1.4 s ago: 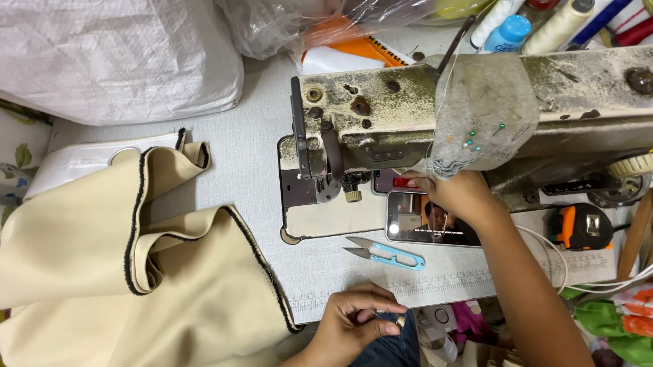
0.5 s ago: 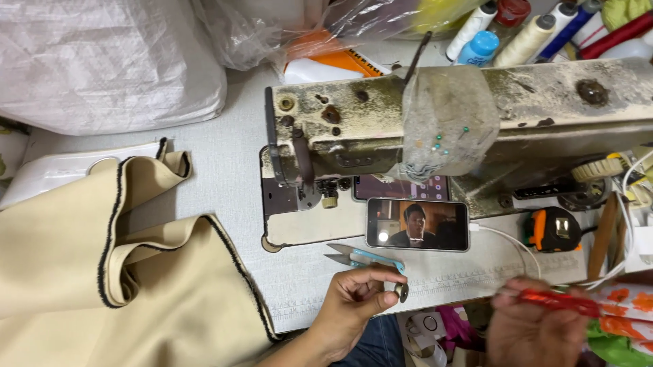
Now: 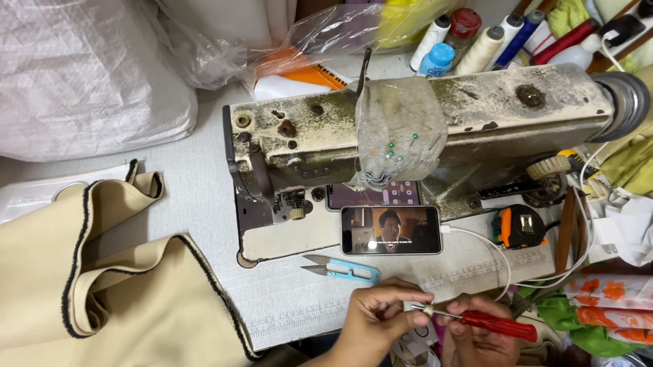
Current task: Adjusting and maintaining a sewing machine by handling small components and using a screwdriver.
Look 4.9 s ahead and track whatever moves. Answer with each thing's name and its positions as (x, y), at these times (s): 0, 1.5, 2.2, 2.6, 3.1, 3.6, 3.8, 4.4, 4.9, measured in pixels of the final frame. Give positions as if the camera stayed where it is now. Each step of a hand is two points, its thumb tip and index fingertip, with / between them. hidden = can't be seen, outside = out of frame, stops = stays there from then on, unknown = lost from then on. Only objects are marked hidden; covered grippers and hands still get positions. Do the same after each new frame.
red-handled screwdriver: (480, 320) outside (650, 163) (652, 163) outside stops
metal bobbin with cream thread: (428, 310) (607, 139) (605, 146) (607, 145) (613, 146) stops
left hand: (430, 316)/(432, 295) (513, 268)/(521, 266) (515, 268)/(510, 271) (502, 262)/(510, 259) (493, 267)/(506, 260) (503, 261)/(504, 258) stops
right hand: (454, 321)/(479, 303) (630, 143)/(646, 149) (630, 148)/(641, 157) (633, 150)/(646, 158) (637, 149)/(647, 157) (637, 149)/(648, 161) (638, 149)/(649, 160) stops

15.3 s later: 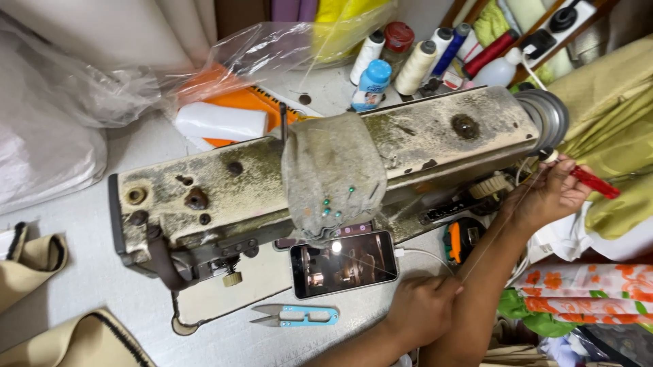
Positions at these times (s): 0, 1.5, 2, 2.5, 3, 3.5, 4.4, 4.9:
red-handled screwdriver: (586, 177) (586, 176) (586, 176) (587, 178) (590, 182) (468, 319) (214, 302) (214, 302)
metal bobbin with cream thread: (549, 155) (550, 154) (549, 154) (551, 156) (562, 161) (435, 322) outside outside
light blue thread snips: (296, 315) (296, 315) (296, 315) (296, 315) (296, 315) (293, 314) (288, 313) (285, 342)
left hand: (456, 287)/(453, 292) (455, 285)/(455, 289) (455, 286)/(454, 291) (456, 286)/(456, 289) (465, 290)/(461, 281) outside/(381, 359) outside outside
right hand: (570, 164)/(581, 171) (571, 163)/(582, 169) (570, 163)/(581, 170) (572, 164)/(582, 171) (580, 167)/(586, 169) (446, 320)/(459, 308) (283, 326)/(280, 313) (282, 346)/(273, 337)

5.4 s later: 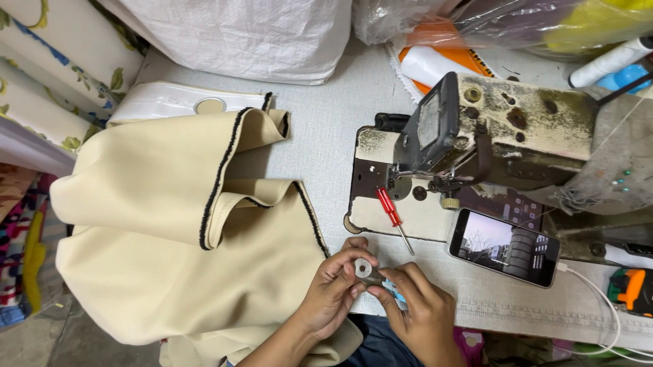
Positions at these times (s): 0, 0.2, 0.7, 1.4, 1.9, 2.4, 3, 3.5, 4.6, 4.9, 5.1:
empty dark metal bobbin: hidden hidden hidden hidden hidden (400, 267) (400, 264) hidden (431, 314) (428, 309) (426, 300)
light blue thread snips: (392, 290) (401, 282) (403, 255) stops
left hand: (352, 262)/(375, 264) (355, 263)/(376, 264) (397, 292)/(404, 284) (375, 277)/(416, 272) (374, 274)/(412, 273) (357, 282)/(374, 261) (346, 271)/(378, 227) (387, 299)/(389, 239) (431, 322)/(436, 306) (431, 314)/(434, 295) (428, 309)/(430, 290)
right hand: (371, 286)/(381, 274) (381, 281)/(390, 268) (401, 299)/(405, 276) (589, 255)/(611, 250) (601, 267)/(611, 261) (399, 281)/(406, 275) (420, 340)/(415, 327) (403, 295)/(404, 297) (469, 299)/(463, 301) (438, 299)/(431, 294) (429, 320)/(424, 323)

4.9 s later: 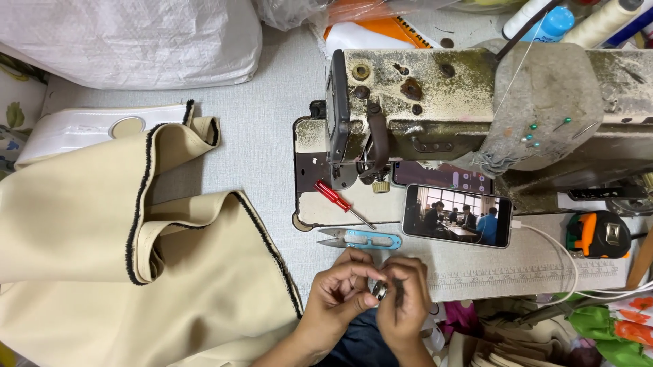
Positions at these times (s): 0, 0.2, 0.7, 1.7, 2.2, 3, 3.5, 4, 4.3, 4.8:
red-handled screwdriver: (344, 204) (344, 204) (344, 204) (332, 223) (489, 364) (574, 357) outside outside outside outside
empty dark metal bobbin: (380, 291) (374, 283) (370, 299) (357, 332) (437, 332) (551, 315) (624, 294) outside outside outside
left hand: (378, 297)/(380, 277) (377, 291)/(375, 272) (365, 305)/(371, 288) (354, 335)/(366, 320) (431, 333)/(443, 315) (551, 319)/(554, 301) (631, 325)/(626, 271) outside (611, 250)/(622, 236) (600, 251)/(600, 256)
right hand: (392, 277)/(385, 274) (380, 302)/(377, 305) (384, 287)/(378, 295) (348, 227)/(345, 217) outside/(508, 366) outside/(589, 355) (636, 305)/(652, 314) outside outside outside

